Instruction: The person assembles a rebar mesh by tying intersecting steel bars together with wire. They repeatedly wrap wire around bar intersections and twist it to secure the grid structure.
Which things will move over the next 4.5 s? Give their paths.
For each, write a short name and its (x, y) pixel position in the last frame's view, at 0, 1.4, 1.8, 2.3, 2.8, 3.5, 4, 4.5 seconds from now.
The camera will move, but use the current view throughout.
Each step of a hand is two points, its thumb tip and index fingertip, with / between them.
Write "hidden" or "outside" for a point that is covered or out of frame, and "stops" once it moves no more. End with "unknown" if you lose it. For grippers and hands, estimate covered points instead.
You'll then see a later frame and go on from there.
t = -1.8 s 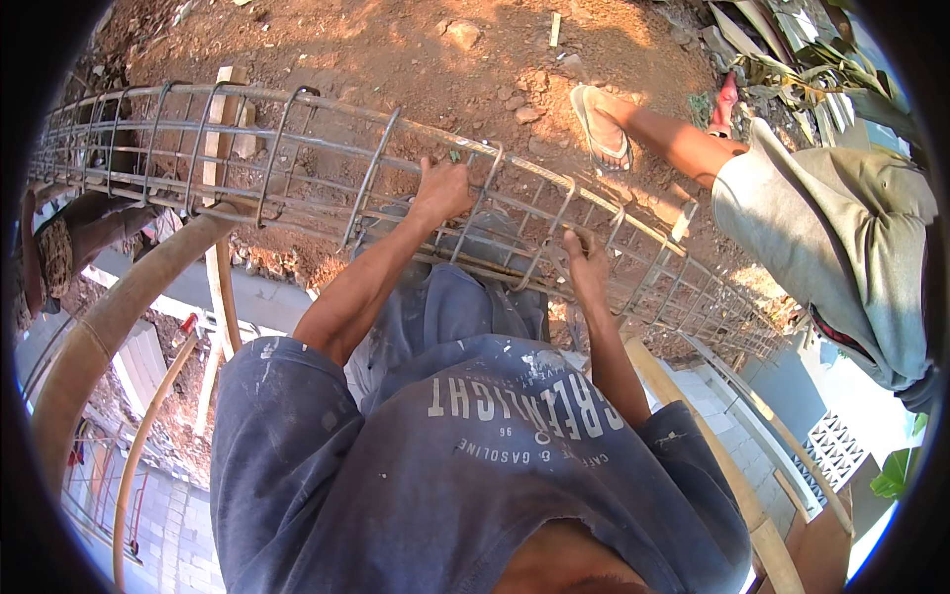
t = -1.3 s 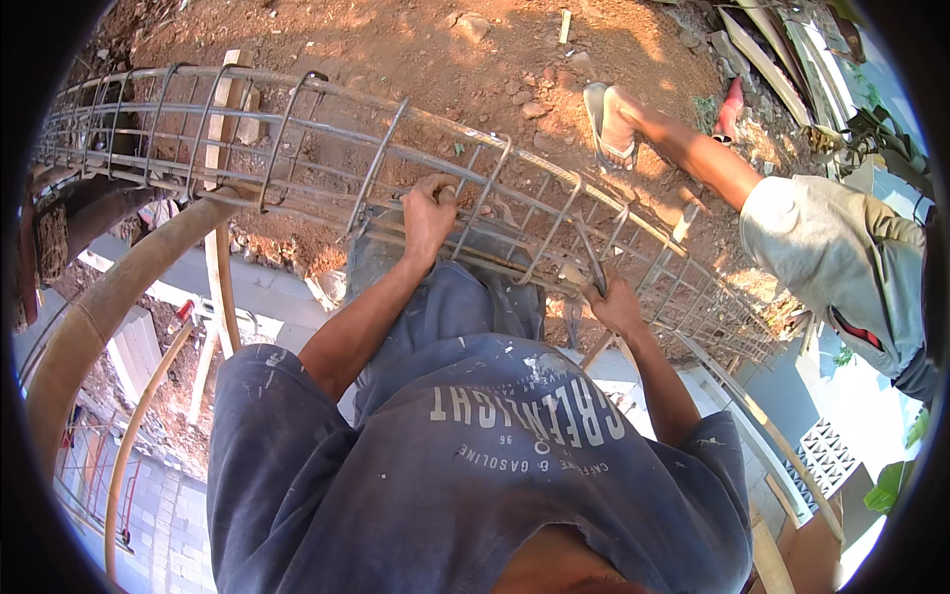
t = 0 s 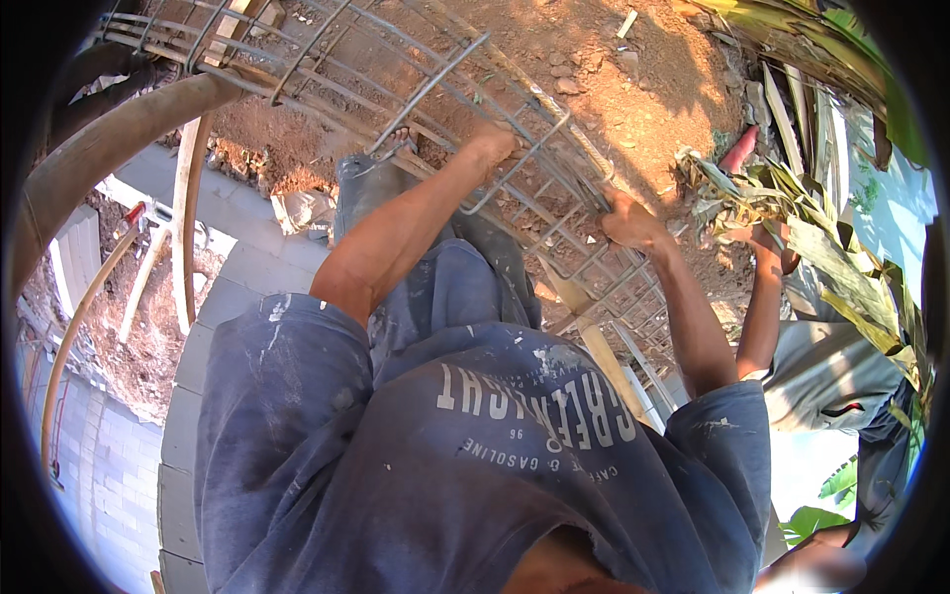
metal wire-tying pincers: (597, 199) (637, 220) (652, 143) (612, 190) (598, 182) (597, 174) (590, 162) (545, 244)
left hand: (524, 139)/(525, 142) (595, 175)/(602, 156) (625, 143)/(620, 148) (484, 183)/(485, 161) (499, 131)/(507, 125) (493, 134)/(504, 126) (493, 138)/(500, 128) (517, 204)/(561, 194)
right hand: (600, 219)/(598, 189) (614, 204)/(611, 205) (663, 149)/(653, 134) (621, 203)/(633, 191) (622, 216)/(620, 193) (631, 216)/(623, 178) (629, 182)/(622, 167) (533, 232)/(520, 247)

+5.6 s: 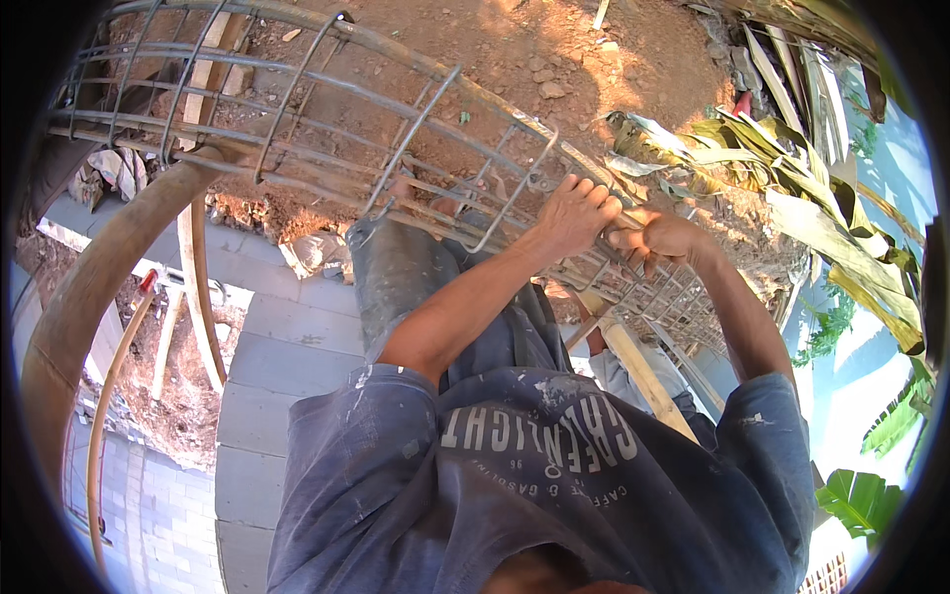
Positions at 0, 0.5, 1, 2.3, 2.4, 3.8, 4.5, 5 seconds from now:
metal wire-tying pincers: (625, 223) (617, 232) (582, 293) (546, 92) (542, 92) (548, 35) (559, 56) (722, 8)
left hand: (599, 227)/(604, 209) (601, 232)/(605, 214) (568, 293)/(613, 263) (252, 107)/(245, 113) (257, 110)/(249, 118) (297, 116)/(284, 137) (278, 172)/(268, 182) (309, 164)/(290, 173)
right hand: (610, 240)/(623, 234) (615, 244)/(623, 213) (560, 301)/(570, 312) (555, 128)/(564, 122) (545, 126)/(555, 121) (557, 59)/(565, 49) (566, 52)/(558, 46) (704, 9)/(708, 22)

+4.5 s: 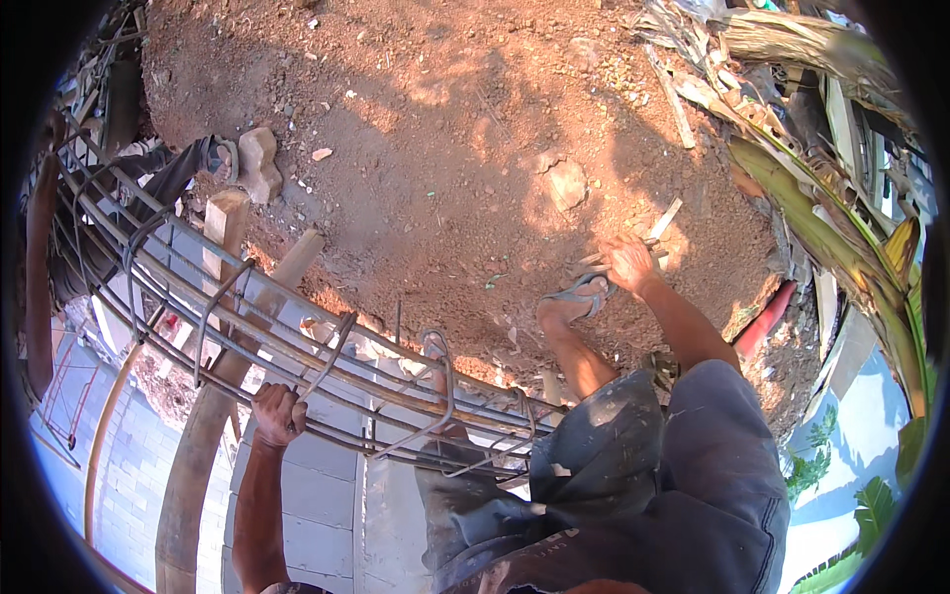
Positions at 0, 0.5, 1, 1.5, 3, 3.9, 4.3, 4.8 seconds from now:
metal wire-tying pincers: (600, 261) (786, 323) (800, 327) hidden hidden hidden hidden hidden
left hand: (298, 400)/(291, 406) (324, 384)/(308, 387) (336, 387)/(324, 385) (245, 383)/(277, 372) unknown
right hand: (609, 259)/(604, 247) (763, 325)/(761, 329) (784, 331)/(782, 329) unknown

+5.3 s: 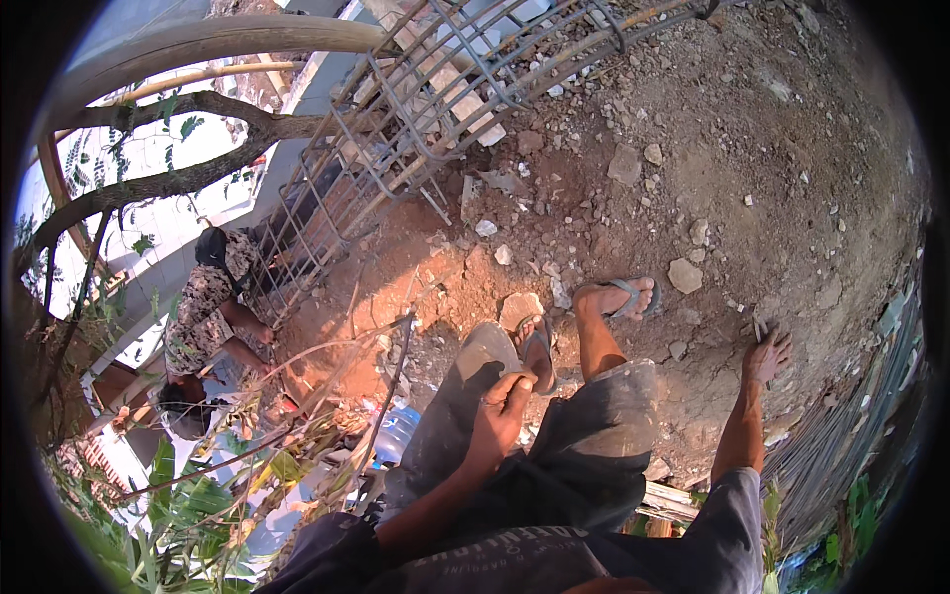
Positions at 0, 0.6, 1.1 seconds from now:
metal wire-tying pincers: (760, 331) (771, 342) (718, 335)
left hand: (529, 383)/(536, 387) (553, 299)/(566, 312) (529, 247)/(549, 252)
right hand: (764, 340)/(780, 326) (765, 351)/(787, 341) (703, 339)/(726, 349)

